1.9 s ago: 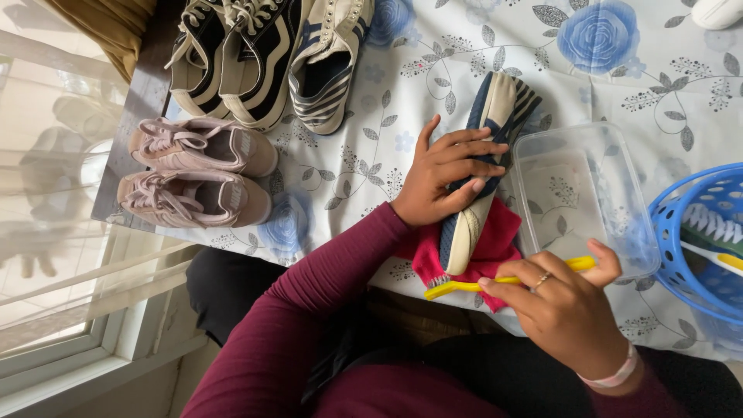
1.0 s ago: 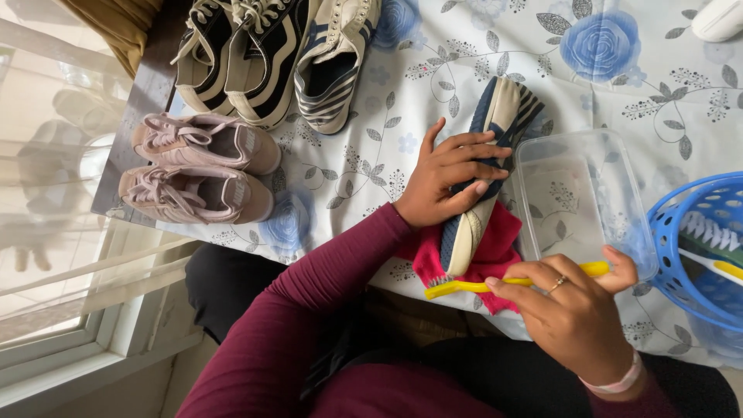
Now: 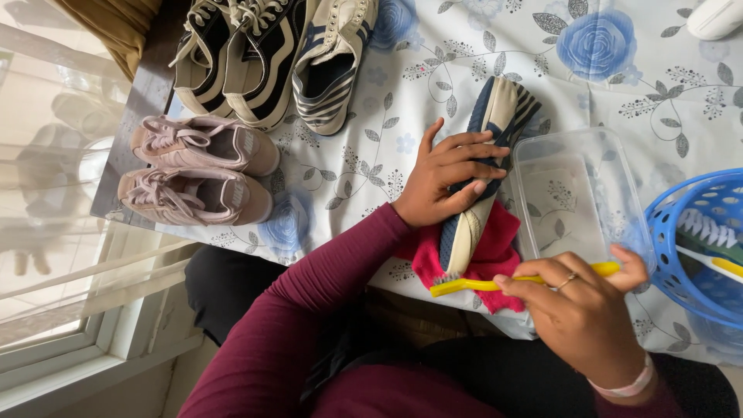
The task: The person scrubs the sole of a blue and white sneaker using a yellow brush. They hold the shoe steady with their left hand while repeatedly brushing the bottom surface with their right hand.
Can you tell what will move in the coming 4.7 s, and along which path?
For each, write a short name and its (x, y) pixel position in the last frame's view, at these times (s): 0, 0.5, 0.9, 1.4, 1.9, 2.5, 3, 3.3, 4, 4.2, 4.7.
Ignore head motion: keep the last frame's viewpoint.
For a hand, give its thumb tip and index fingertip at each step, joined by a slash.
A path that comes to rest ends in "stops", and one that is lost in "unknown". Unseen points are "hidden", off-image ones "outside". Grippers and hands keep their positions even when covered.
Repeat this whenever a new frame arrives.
yellow toothbrush: (525, 280) (540, 276) (533, 277) (547, 275) (540, 272) (518, 280) (550, 265) (547, 266) (542, 272) (544, 269) (541, 261)
right hand: (529, 273)/(502, 291) (542, 270)/(517, 290) (540, 268)/(512, 290) (555, 264)/(525, 286) (535, 265)/(519, 282) (524, 275)/(496, 289) (549, 254)/(525, 266) (546, 256)/(522, 272) (536, 260)/(517, 278) (543, 258)/(520, 276) (536, 247)/(516, 267)

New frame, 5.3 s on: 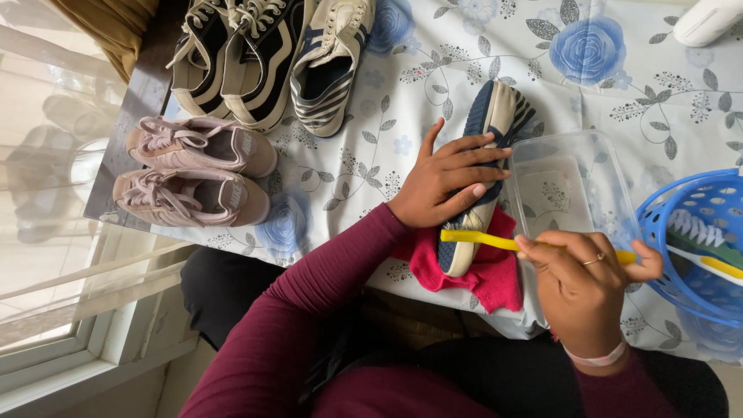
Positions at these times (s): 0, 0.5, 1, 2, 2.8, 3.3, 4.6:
yellow toothbrush: (539, 247) (538, 250) (546, 241) (548, 245) (534, 263) (545, 258) (540, 271)
right hand: (529, 236)/(517, 249) (527, 237)/(515, 253) (548, 229)/(524, 246) (544, 235)/(527, 251) (534, 255)/(516, 277) (542, 252)/(524, 258) (542, 265)/(523, 281)

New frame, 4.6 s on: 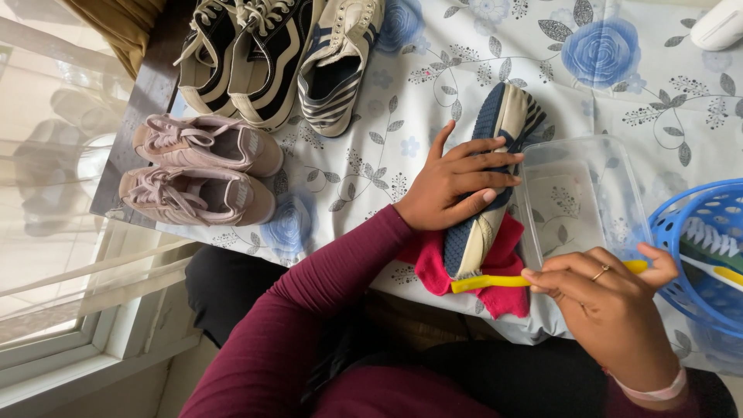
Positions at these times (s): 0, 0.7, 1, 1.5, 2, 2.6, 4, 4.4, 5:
yellow toothbrush: (549, 278) (539, 282) (541, 279) (544, 279) (553, 267) (604, 248) (635, 247) (601, 269) (585, 273)
right hand: (551, 272)/(531, 288) (543, 276)/(519, 292) (549, 274)/(523, 291) (548, 273)/(523, 289) (549, 259)/(531, 269) (587, 242)/(584, 247) (628, 256)/(605, 229) (575, 273)/(564, 257) (581, 272)/(552, 261)

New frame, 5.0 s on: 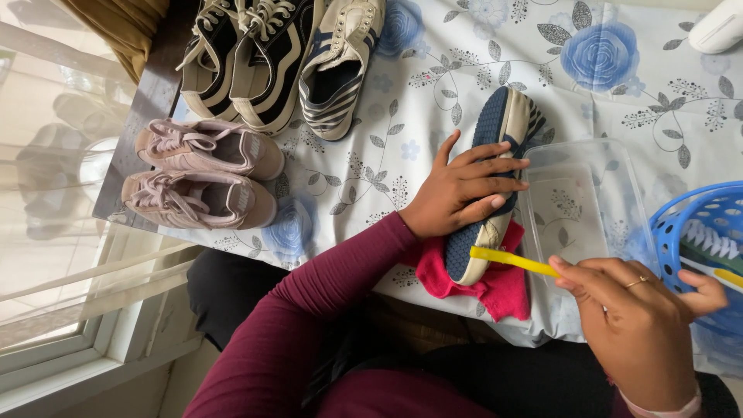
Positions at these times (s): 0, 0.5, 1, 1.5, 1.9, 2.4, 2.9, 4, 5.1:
yellow toothbrush: (586, 276) (589, 258) (582, 258) (564, 291) (560, 287) (548, 267) (560, 254) (566, 244) (569, 250)
right hand: (583, 275)/(554, 265) (593, 255)/(555, 249) (576, 246)/(555, 253) (562, 289)/(535, 286) (552, 283)/(538, 278) (555, 262)/(529, 277) (560, 251)/(536, 264) (552, 244)/(535, 231) (569, 249)/(536, 244)

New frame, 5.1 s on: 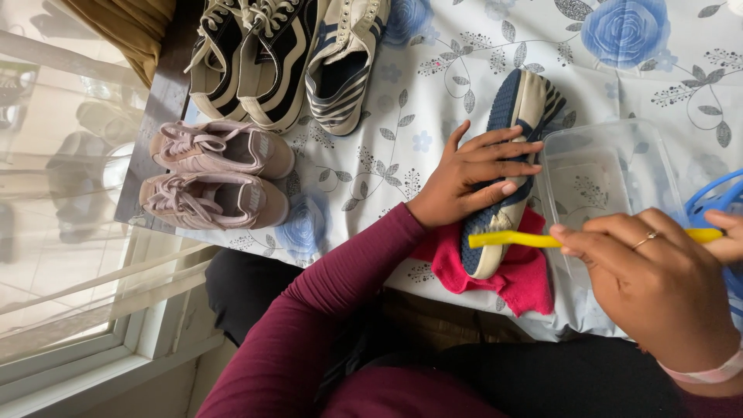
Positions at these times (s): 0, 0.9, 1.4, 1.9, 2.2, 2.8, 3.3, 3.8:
yellow toothbrush: (594, 240) (572, 268) (581, 263) (547, 267) (556, 263) (572, 257) (553, 265) (556, 267)
left hand: (516, 186)/(538, 170) (518, 190)/(539, 173) (518, 189)/(538, 172) (517, 189)/(538, 173) (518, 189)/(539, 173) (513, 227)/(528, 214) (511, 222)/(532, 212) (504, 193)/(539, 183)
right hand: (595, 240)/(558, 235) (580, 261)/(546, 278) (577, 260)/(557, 266) (563, 260)/(530, 278) (569, 256)/(537, 274) (578, 254)/(554, 268) (565, 258)/(533, 276) (563, 260)/(543, 277)

